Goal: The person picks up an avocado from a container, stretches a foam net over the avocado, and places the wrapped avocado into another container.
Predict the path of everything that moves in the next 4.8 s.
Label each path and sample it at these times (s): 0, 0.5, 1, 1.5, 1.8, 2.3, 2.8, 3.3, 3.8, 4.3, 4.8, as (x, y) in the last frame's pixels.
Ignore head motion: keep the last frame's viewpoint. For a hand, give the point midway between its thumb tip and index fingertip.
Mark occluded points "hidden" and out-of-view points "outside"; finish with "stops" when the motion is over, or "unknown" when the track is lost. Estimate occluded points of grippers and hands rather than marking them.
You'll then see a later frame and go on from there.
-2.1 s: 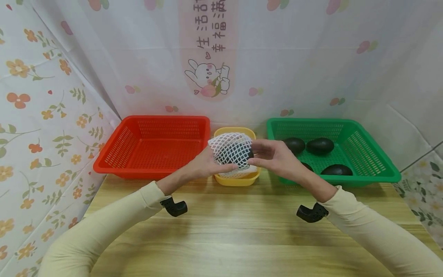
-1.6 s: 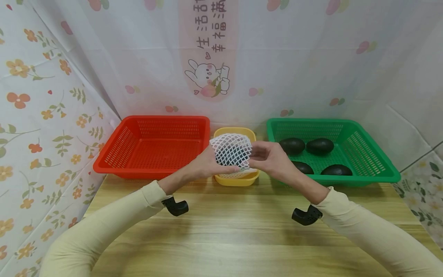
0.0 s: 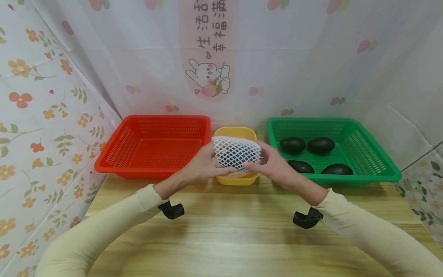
dark avocado: (237, 155) (242, 152) (241, 153) (241, 154) (241, 156) (237, 159) (221, 158) (207, 153) (192, 151) (183, 151) (180, 151)
white foam net: (236, 153) (242, 151) (240, 152) (242, 153) (244, 155) (240, 159) (224, 157) (210, 152) (195, 151) (186, 150) (183, 150)
left hand: (237, 157) (229, 146) (237, 155) (239, 151) (246, 164) (242, 164) (228, 161) (214, 156) (199, 153) (189, 152) (186, 152)
right hand: (246, 154) (252, 152) (250, 154) (248, 155) (244, 157) (240, 159) (246, 163) (254, 164) (269, 159) (287, 154) (299, 157)

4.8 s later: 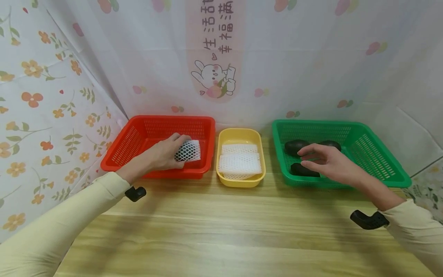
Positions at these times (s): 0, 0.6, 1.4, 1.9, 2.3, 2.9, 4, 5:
dark avocado: (184, 152) (185, 154) (190, 155) (191, 160) (188, 162) stops
white foam net: (188, 151) (188, 154) (192, 155) (190, 160) (186, 161) stops
left hand: (190, 153) (191, 157) (196, 157) (198, 161) (198, 164) (204, 156) (239, 185) (237, 184)
right hand: (304, 160) (321, 160) (326, 156) (326, 156) (327, 156) (327, 159) (346, 160) (343, 170)

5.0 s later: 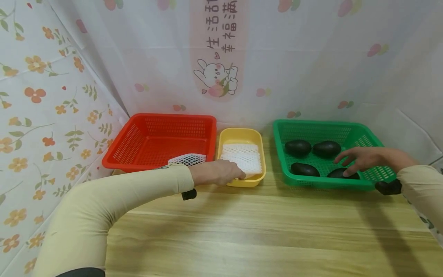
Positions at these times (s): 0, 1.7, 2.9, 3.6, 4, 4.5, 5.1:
dark avocado: (343, 174) (343, 173) (337, 155) (318, 149) (309, 150) (297, 153) (281, 166)
right hand: (343, 170) (346, 174) (336, 154) (315, 150) (309, 152) (296, 155) (280, 169)

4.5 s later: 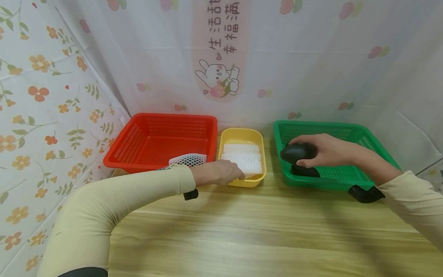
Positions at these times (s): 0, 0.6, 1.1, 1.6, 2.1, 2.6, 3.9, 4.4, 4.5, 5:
dark avocado: (298, 153) (282, 166) (271, 177) (262, 196) (261, 206) stops
left hand: (239, 181) (240, 181) (239, 181) (239, 181) (239, 181) (240, 182) (252, 159) (251, 153) stops
right hand: (296, 156) (280, 170) (269, 179) (261, 198) (260, 209) stops

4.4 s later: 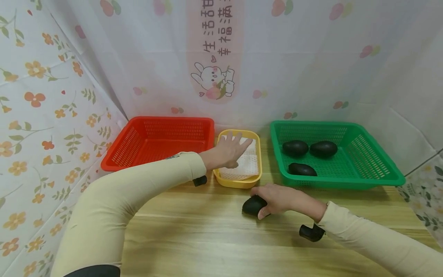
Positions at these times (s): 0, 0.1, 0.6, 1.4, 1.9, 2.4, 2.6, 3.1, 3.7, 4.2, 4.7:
white foam net: (242, 165) (242, 165) (242, 165) (246, 165) (247, 167) (247, 166) (247, 163) (246, 155) (237, 161) (233, 159) (233, 155)
left hand: (247, 154) (247, 153) (248, 152) (250, 167) (247, 169) (247, 167) (247, 165) (247, 154) (230, 162) (226, 159) (226, 157)
right hand: (257, 209) (258, 208) (257, 208) (258, 208) (258, 208) (258, 208) (258, 208) (258, 208) (257, 207) (256, 203) (251, 166)

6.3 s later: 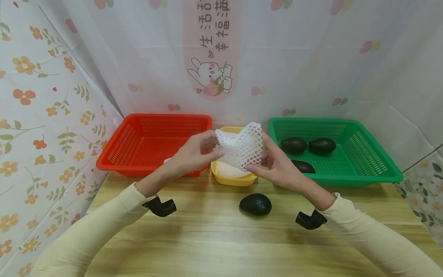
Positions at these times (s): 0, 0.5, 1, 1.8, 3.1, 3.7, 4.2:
white foam net: (239, 147) (238, 151) (247, 149) (245, 155) (223, 144) (225, 146) (226, 149)
left hand: (228, 148) (236, 152) (238, 152) (239, 151) (221, 143) (222, 145) (223, 147)
right hand: (252, 148) (249, 155) (251, 151) (247, 165) (257, 186) (256, 205) (255, 206)

